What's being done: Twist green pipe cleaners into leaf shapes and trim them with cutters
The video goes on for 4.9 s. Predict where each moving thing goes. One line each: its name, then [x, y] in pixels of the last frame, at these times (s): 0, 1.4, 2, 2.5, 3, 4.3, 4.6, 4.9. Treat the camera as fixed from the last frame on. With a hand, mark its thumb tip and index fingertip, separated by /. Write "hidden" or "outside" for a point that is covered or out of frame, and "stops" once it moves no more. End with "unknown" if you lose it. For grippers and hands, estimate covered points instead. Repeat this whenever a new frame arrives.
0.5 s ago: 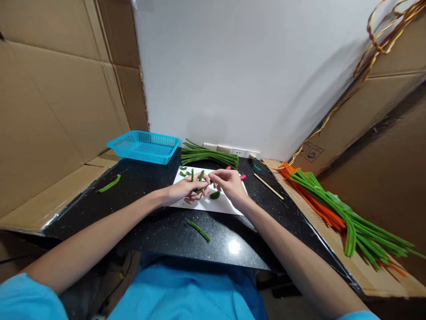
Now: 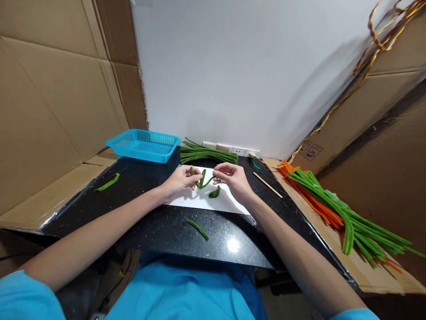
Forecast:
left hand: [207, 176]/[201, 176] [208, 177]/[202, 178] [209, 178]/[203, 179] [211, 183]/[207, 182] [210, 179]/[208, 180] [210, 185]/[203, 186] [210, 184]/[203, 185] [213, 184]/[210, 177]
right hand: [212, 172]/[215, 171] [204, 179]/[205, 179] [205, 178]/[206, 172] [205, 177]/[207, 178] [209, 175]/[212, 177] [207, 175]/[210, 180] [208, 175]/[211, 176] [208, 175]/[212, 175]

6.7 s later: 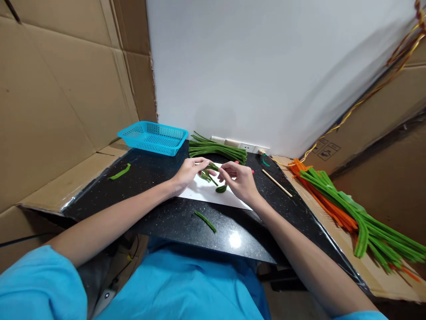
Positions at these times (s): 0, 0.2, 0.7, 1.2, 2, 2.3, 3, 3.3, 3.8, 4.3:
green pipe cleaner leaf with long stem: [212, 169] [212, 171] [215, 172] [213, 172] [214, 175] [215, 173] [217, 173] [218, 171] [198, 153] [201, 151]
left hand: [213, 160]/[216, 166] [215, 164]/[213, 172] [215, 171]/[215, 173] [216, 167]/[216, 171] [216, 175]/[215, 176] [217, 170]/[216, 168] [218, 173]/[216, 171] [220, 177]/[218, 178] [202, 154]/[201, 157] [204, 156]/[203, 158]
right hand: [217, 169]/[218, 175] [216, 174]/[216, 178] [219, 174]/[219, 176] [218, 171]/[217, 172] [216, 173]/[215, 172] [217, 172]/[218, 171] [219, 170]/[219, 171] [223, 165]/[220, 163] [226, 191]/[222, 187] [225, 182]/[221, 183]

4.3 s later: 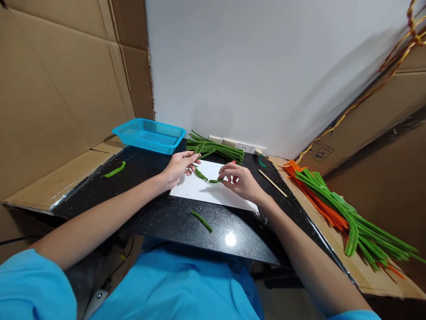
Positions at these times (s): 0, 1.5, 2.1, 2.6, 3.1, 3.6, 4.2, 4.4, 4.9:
green pipe cleaner leaf with long stem: [198, 150] [205, 156] [208, 161] [213, 169] [217, 173] [215, 171] [216, 175] [213, 176] [213, 178]
finished green pipe cleaner leaf: [215, 181] [208, 192] stops
left hand: [201, 155]/[200, 157] [202, 160]/[203, 163] [207, 165]/[205, 167] [216, 177]/[211, 181] [218, 179]/[213, 186] [216, 172]/[215, 175] [218, 176]/[212, 185] [219, 180]/[216, 184] [217, 178]/[209, 187]
right hand: [222, 182]/[218, 183] [211, 184]/[213, 186] [209, 190]/[213, 196] [216, 170]/[219, 182] [216, 172]/[215, 171] [219, 168]/[218, 170] [217, 172]/[217, 175] [218, 173]/[218, 176] [213, 178]/[216, 179]

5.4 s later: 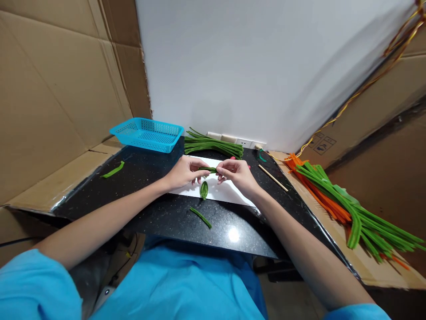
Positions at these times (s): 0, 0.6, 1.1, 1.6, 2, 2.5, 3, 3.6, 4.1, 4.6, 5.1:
green pipe cleaner leaf with long stem: [209, 170] [212, 164] [211, 168] [210, 172] [211, 174] [214, 178] [211, 175] [209, 174] [209, 173] [210, 172] [207, 167]
left hand: [213, 174]/[211, 170] [205, 157]/[205, 157] [207, 164]/[207, 163] [210, 170]/[208, 169] [212, 170]/[210, 167] [215, 170]/[210, 169] [214, 173]/[215, 170] [215, 174]/[211, 172] [215, 167]/[211, 172] [215, 173]/[209, 175] [211, 168]/[208, 167]
right hand: [215, 170]/[217, 171] [220, 164]/[221, 167] [215, 167]/[217, 171] [209, 174]/[212, 176] [212, 174]/[213, 176] [214, 179]/[214, 179] [213, 176]/[213, 175] [213, 170]/[214, 172] [210, 170]/[215, 175] [210, 170]/[214, 174] [214, 170]/[213, 166]

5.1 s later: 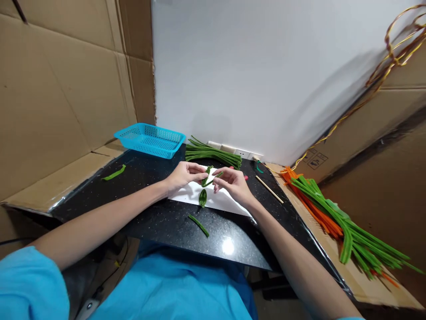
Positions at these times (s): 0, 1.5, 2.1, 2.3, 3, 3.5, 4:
green pipe cleaner leaf with long stem: [207, 175] [214, 181] [212, 176] [210, 174] [212, 179] [210, 181] [210, 183]
left hand: [211, 177]/[208, 175] [213, 179]/[209, 183] [213, 173]/[209, 178] [213, 171]/[208, 176] [215, 179]/[210, 183] [213, 180]/[207, 185] [215, 182]/[209, 190]

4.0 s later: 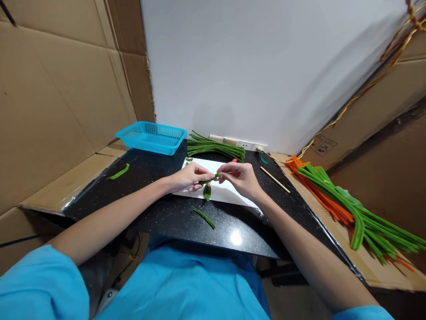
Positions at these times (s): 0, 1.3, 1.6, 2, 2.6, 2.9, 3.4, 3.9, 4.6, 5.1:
green pipe cleaner leaf with long stem: [213, 177] [200, 183] [199, 183] [200, 184] [201, 180] [202, 179] [199, 182] [206, 180] [201, 175] [205, 180]
left hand: [218, 176]/[213, 183] [212, 183]/[213, 183] [212, 182]/[212, 184] [212, 182]/[213, 183] [211, 181]/[211, 186] [213, 177]/[207, 183] [212, 183]/[202, 186] [216, 177]/[208, 185] [212, 174]/[213, 179] [216, 178]/[203, 185]
right hand: [217, 173]/[217, 174] [212, 184]/[213, 182] [212, 184]/[212, 181] [212, 178]/[212, 181] [211, 170]/[213, 184] [215, 178]/[210, 175] [217, 182]/[211, 183] [216, 178]/[213, 182] [215, 169]/[216, 182] [219, 179]/[215, 183]

